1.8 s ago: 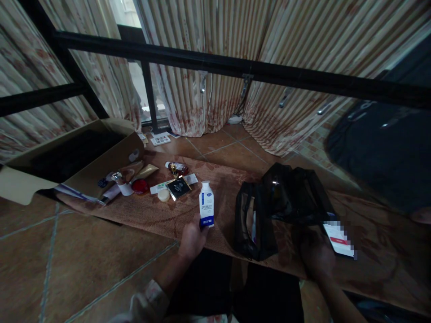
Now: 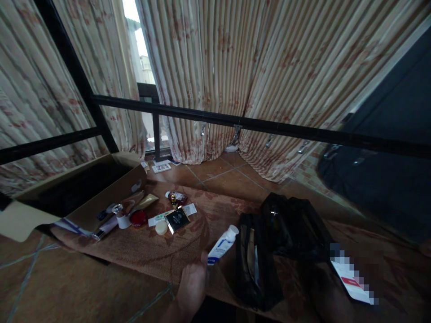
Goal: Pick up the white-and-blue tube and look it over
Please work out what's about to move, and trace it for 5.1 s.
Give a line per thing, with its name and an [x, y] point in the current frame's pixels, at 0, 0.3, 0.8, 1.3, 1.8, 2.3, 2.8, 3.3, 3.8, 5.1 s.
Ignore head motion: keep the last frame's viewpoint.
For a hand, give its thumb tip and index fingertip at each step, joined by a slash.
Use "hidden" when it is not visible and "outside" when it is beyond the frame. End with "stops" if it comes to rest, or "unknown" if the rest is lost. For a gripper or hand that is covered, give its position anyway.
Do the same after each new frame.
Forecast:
white-and-blue tube: [222, 246] [222, 245] [219, 238] [220, 238] [221, 236] [214, 230] [213, 230] [209, 235] [211, 237] [214, 235]
left hand: [201, 270]/[206, 260] [200, 270]/[205, 257] [204, 262]/[209, 262] [213, 262]/[208, 252] [220, 260]/[214, 253] [208, 254]/[207, 250] [206, 250]/[207, 249] [201, 245]/[197, 233] [207, 250]/[202, 239] [212, 253]/[205, 242]

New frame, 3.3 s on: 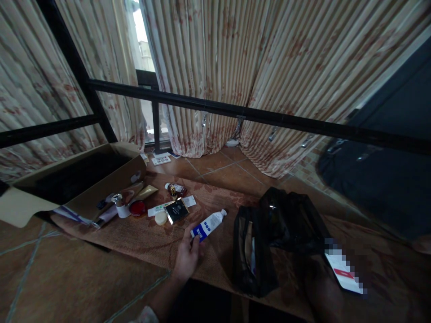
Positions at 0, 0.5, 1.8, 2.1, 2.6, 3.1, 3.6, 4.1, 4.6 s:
left hand: [200, 235]/[196, 224] [205, 240]/[200, 230] [211, 243]/[204, 233] [211, 241]/[203, 233] [210, 240]/[203, 232] [208, 242]/[204, 231] stops

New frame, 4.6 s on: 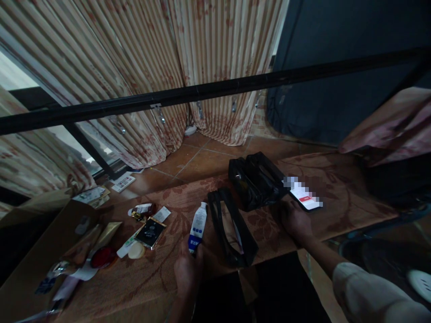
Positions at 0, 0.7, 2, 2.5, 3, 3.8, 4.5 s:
white-and-blue tube: [198, 227] [187, 229] [185, 234] [187, 235] [188, 235] [186, 234] [186, 245]
left hand: [197, 246]/[189, 237] [189, 244]/[187, 244] [178, 228]/[196, 227] [181, 230]/[197, 233] [182, 232]/[196, 235] [181, 233]/[191, 230] [175, 231]/[195, 226]

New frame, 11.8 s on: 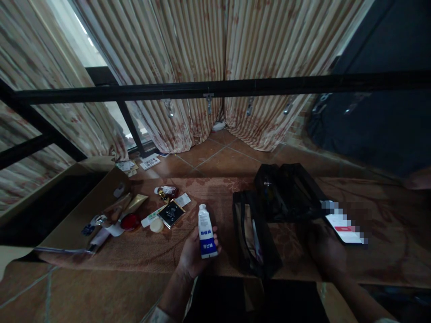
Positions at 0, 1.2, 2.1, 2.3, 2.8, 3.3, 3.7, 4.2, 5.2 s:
white-and-blue tube: [206, 231] [212, 228] [213, 230] [215, 231] [217, 232] [214, 232] [212, 234] [211, 233] [208, 233]
left hand: [202, 226]/[216, 227] [209, 223]/[219, 228] [217, 227]/[216, 233] [222, 234]/[217, 232] [222, 238]/[220, 227] [217, 232]/[216, 228] [218, 234]/[218, 232] [210, 226]/[217, 232] [205, 225]/[213, 239]

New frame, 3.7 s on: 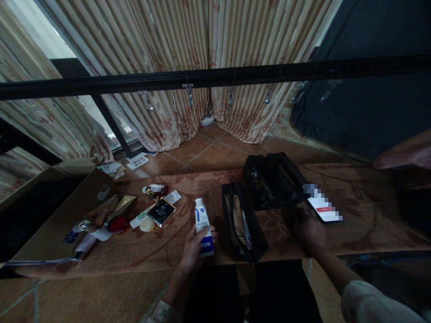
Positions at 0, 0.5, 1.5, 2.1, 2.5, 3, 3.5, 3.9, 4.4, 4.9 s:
white-and-blue tube: [203, 228] [202, 228] [199, 228] [197, 226] [200, 227] [200, 228] [199, 229] [202, 228] [205, 235] [200, 240]
left hand: [209, 227]/[209, 226] [200, 221]/[209, 226] [196, 221]/[204, 233] [193, 220]/[207, 224] [196, 222]/[208, 225] [200, 226]/[206, 226] [203, 228]/[204, 231] [199, 224]/[208, 221] [201, 230]/[210, 223] [192, 221]/[212, 224]

